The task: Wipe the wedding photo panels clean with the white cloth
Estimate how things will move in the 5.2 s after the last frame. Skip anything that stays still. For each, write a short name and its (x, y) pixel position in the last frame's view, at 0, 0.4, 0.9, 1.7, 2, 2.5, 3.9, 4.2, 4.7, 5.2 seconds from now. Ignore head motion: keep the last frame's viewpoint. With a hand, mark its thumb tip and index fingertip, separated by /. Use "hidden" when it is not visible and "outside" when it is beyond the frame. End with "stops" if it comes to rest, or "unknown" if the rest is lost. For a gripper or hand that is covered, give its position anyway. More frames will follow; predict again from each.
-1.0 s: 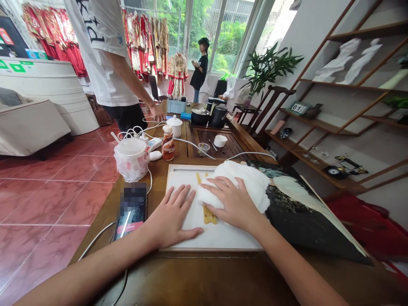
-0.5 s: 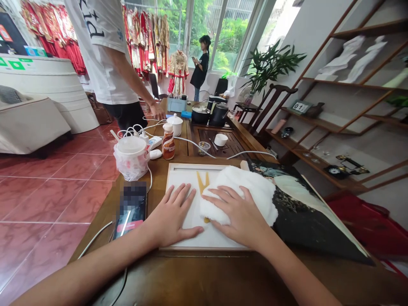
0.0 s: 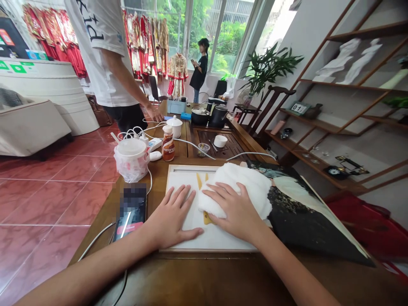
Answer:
white cloth: (237, 191) (236, 190) (241, 203) (260, 219) (244, 231) (251, 225) (245, 227) (256, 229) (244, 226) (269, 227)
right hand: (208, 212)/(203, 193) (207, 207)/(202, 189) (210, 224)/(204, 203) (234, 248)/(219, 220) (235, 267)/(209, 240) (222, 256)/(209, 229) (214, 266)/(206, 231) (220, 265)/(214, 231) (210, 265)/(204, 231) (236, 250)/(228, 227)

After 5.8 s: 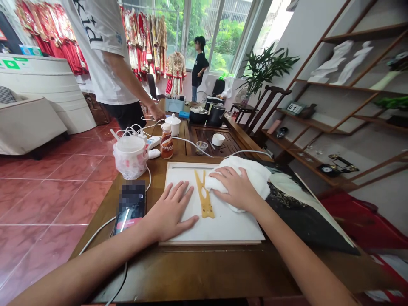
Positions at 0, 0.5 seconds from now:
right hand: (214, 188)/(210, 176) (218, 202)/(211, 187)

